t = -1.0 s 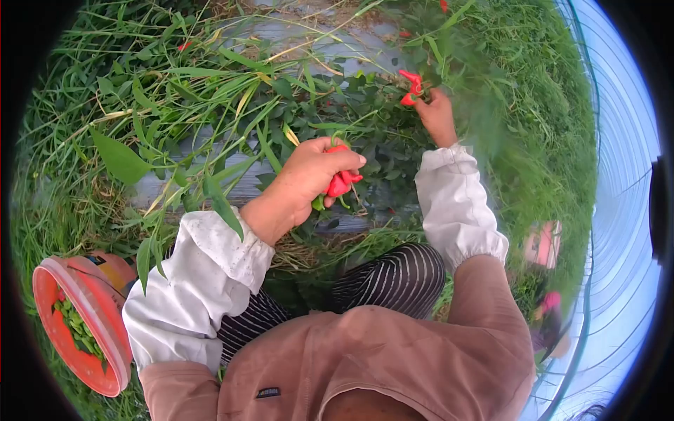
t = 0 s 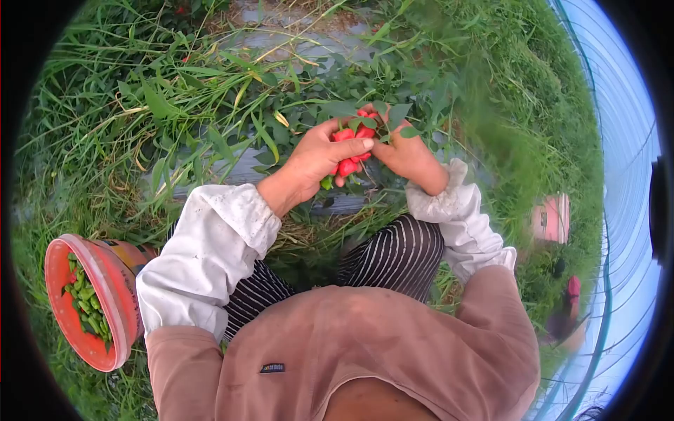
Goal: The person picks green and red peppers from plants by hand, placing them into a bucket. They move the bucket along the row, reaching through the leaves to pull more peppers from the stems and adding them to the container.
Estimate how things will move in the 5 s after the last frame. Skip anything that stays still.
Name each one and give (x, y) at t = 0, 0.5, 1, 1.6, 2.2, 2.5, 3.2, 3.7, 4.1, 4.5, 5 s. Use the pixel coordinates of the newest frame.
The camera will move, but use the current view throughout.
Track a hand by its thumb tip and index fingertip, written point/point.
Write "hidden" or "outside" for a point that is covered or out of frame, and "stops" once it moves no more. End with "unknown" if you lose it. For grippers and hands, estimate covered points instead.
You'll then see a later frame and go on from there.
handful of red and green peppers: (347, 156) (322, 172) (304, 186) (308, 248) (80, 303) (76, 348) hidden hidden hidden hidden hidden
leafy sprig of red peppers: (364, 120) (338, 130) (318, 130) (331, 216) (68, 278) (56, 331) hidden hidden hidden hidden hidden
left hand: (371, 143)/(362, 135) (349, 149)/(337, 144) (317, 148)/(330, 142) (335, 245)/(333, 229) (76, 286)/(69, 272) (63, 334)/(61, 321) (61, 268)/(51, 246) (300, 163)/(303, 138) (322, 160)/(325, 147) (314, 145)/(312, 138) (311, 117)/(311, 113)
right hand: (374, 140)/(367, 109) (357, 153)/(361, 111) (365, 192)/(357, 108) (347, 220)/(343, 207) (364, 187)/(361, 165) (359, 190)/(355, 173) (395, 95)/(388, 90) (352, 152)/(337, 145) (319, 88)/(317, 87) (312, 100)/(317, 100) (348, 110)/(349, 106)

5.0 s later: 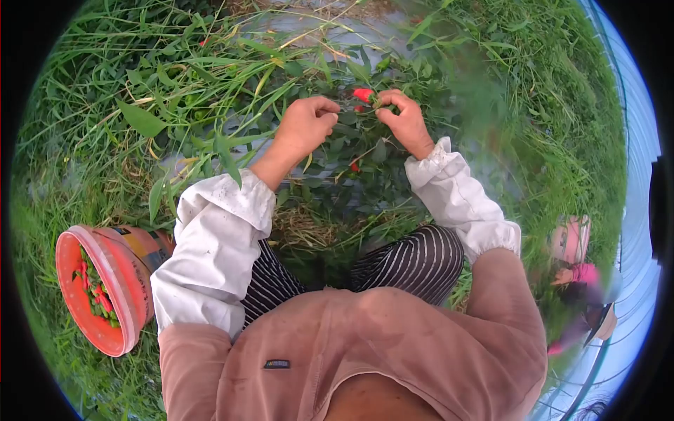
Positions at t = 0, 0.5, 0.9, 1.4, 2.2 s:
single red pepper: (363, 95) (367, 126) (369, 156) hidden hidden
left hand: (335, 118)/(337, 113) (376, 138)/(377, 124) (384, 145)/(382, 154) (389, 124)/(374, 131) (379, 123)/(374, 120)
right hand: (378, 112)/(380, 108) (386, 138)/(384, 130) (403, 136)/(407, 132) (402, 153)/(404, 140) (368, 140)/(378, 137)

